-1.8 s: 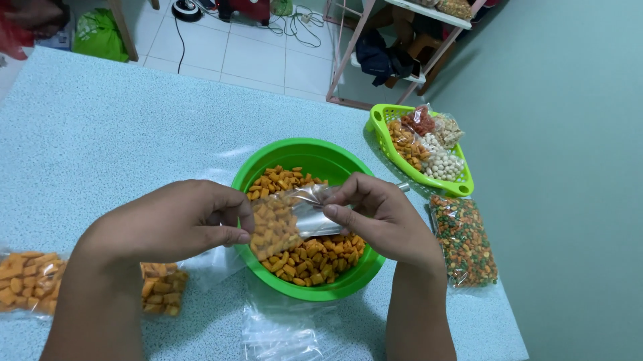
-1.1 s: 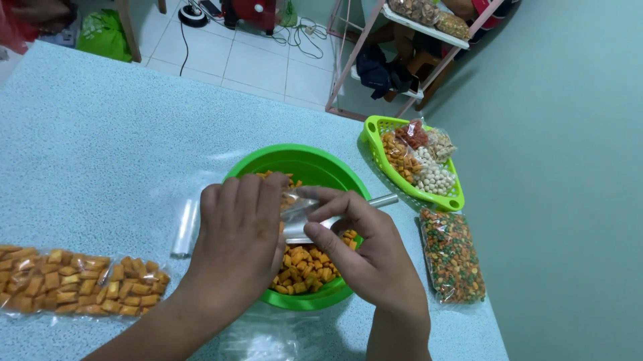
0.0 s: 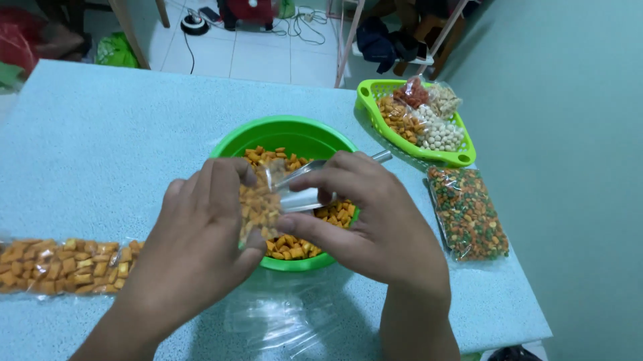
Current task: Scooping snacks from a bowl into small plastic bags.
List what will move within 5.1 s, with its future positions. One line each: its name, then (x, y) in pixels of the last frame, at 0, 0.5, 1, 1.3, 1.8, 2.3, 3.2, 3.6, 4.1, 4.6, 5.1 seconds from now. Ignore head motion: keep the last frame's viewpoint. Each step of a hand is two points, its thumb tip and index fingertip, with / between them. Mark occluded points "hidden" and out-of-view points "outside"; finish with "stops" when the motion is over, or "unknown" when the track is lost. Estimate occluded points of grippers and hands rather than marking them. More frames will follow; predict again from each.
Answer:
metal scoop: (309, 193) (309, 193) (317, 184) (327, 161) (266, 198) (338, 164) (326, 174) (322, 166) (287, 202) (318, 164) (315, 167)
small clear plastic bag: (261, 203) (234, 291) (239, 284) (234, 279) (252, 289) (254, 287) (234, 228) (230, 237) (232, 243) stops
left hand: (255, 235)/(248, 191) (246, 333)/(221, 286) (251, 306)/(212, 273) (250, 308)/(212, 277) (265, 315)/(234, 288) (264, 307)/(233, 284) (235, 263)/(214, 215) (235, 273)/(210, 235) (242, 272)/(218, 229) (235, 270)/(214, 237) (234, 269)/(212, 237)
right hand: (279, 223)/(283, 190) (328, 203)/(326, 174) (332, 177)/(337, 169) (341, 153)/(346, 141) (282, 181)/(292, 192) (350, 153)/(356, 141) (340, 157)/(339, 153) (344, 148)/(344, 143) (316, 183)/(320, 174) (341, 150)/(347, 137) (324, 150)/(325, 144)

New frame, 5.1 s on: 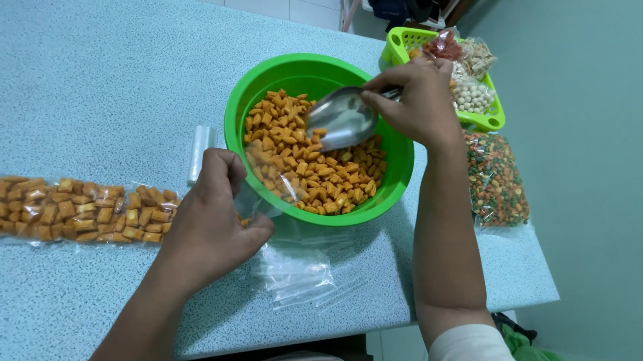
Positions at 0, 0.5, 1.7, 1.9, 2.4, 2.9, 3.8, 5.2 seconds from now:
metal scoop: (348, 116) (353, 118) (340, 138) (338, 144) (331, 143) (336, 138) (343, 115) (358, 135)
small clear plastic bag: (265, 193) (263, 189) (262, 192) (262, 193) (261, 195) (261, 190) (243, 183) (228, 189)
left hand: (264, 222)/(240, 186) (262, 226)/(236, 184) (262, 223)/(241, 180) (263, 225)/(240, 179) (265, 225)/(240, 177) (264, 220)/(239, 176) (257, 215)/(231, 177) (270, 206)/(228, 174)
right hand: (362, 96)/(363, 90) (376, 96)/(375, 92) (374, 110)/(378, 105) (372, 115)/(375, 108) (367, 114)/(377, 107) (380, 102)/(393, 110) (358, 96)/(362, 84) (228, 211)/(246, 204)

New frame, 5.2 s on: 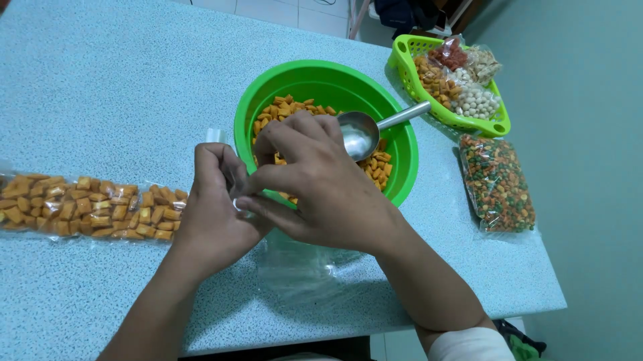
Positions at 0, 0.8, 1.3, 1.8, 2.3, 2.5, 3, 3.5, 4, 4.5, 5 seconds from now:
metal scoop: (360, 134) (360, 134) (360, 134) (360, 134) (360, 134) (352, 142) (321, 158) (321, 158) (349, 136) (355, 133) (359, 126)
small clear plastic bag: (237, 186) (263, 210) (263, 205) (257, 213) (269, 195) (265, 195) (262, 200) (265, 201) (268, 194) (259, 199) (257, 198)
left hand: (277, 204)/(237, 172) (240, 230)/(245, 214) (239, 231)/(246, 213) (195, 218)/(236, 211) (195, 213)/(233, 212) (200, 215)/(229, 215) (223, 224)/(229, 217) (227, 228)/(227, 217) (222, 226)/(226, 214) (218, 225)/(223, 217) (213, 222)/(220, 216)
right hand: (237, 205)/(254, 198) (279, 200)/(282, 187) (300, 205)/(302, 193) (310, 205)/(281, 173) (370, 105)/(365, 89) (366, 126)/(369, 105) (295, 218)/(293, 172) (315, 233)/(292, 182) (372, 129)/(379, 116) (367, 123)/(377, 116) (379, 114)/(385, 111)

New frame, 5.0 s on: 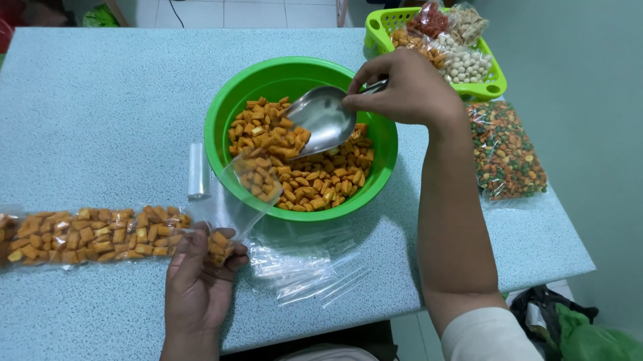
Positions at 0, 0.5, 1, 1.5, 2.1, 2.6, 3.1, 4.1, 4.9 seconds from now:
metal scoop: (323, 118) (316, 100) (320, 108) (317, 124) (308, 154) (300, 170) (320, 126) (313, 117) (331, 110)
small clear plastic bag: (241, 206) (243, 204) (243, 206) (242, 208) (240, 213) (243, 220) (241, 209) (234, 204) (244, 201)
right hand: (343, 103)/(350, 98) (345, 86)/(355, 83) (350, 90)/(360, 91) (361, 106)/(365, 95) (359, 135)/(362, 114) (354, 149)/(363, 129) (373, 113)/(383, 91) (330, 100)/(340, 93) (364, 93)/(368, 94)

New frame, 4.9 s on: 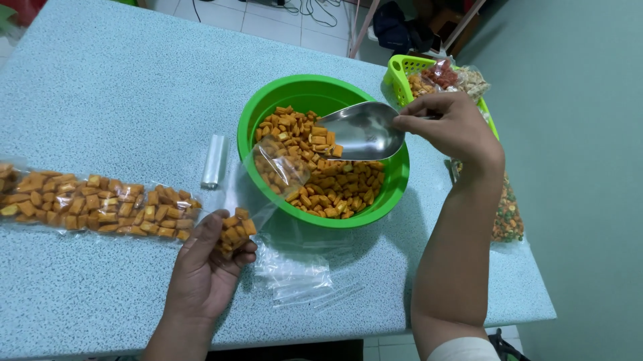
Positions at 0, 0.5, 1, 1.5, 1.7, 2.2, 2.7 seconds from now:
metal scoop: (364, 130) (362, 140) (357, 156) (355, 156) (356, 154) (366, 131) (353, 136)
small clear plastic bag: (261, 199) (267, 204) (267, 211) (265, 214) (265, 213) (259, 200) (258, 218)
left hand: (215, 221)/(226, 217) (225, 226)/(233, 221) (230, 227)/(234, 223) (226, 227)/(237, 223) (227, 226)/(239, 225) (207, 224)/(235, 211) (230, 241)/(235, 219)
right hand: (395, 122)/(397, 124) (402, 128)/(408, 121) (404, 148)/(418, 132) (399, 154)/(424, 138) (399, 149)/(428, 138) (411, 129)/(436, 110) (374, 125)/(386, 127)

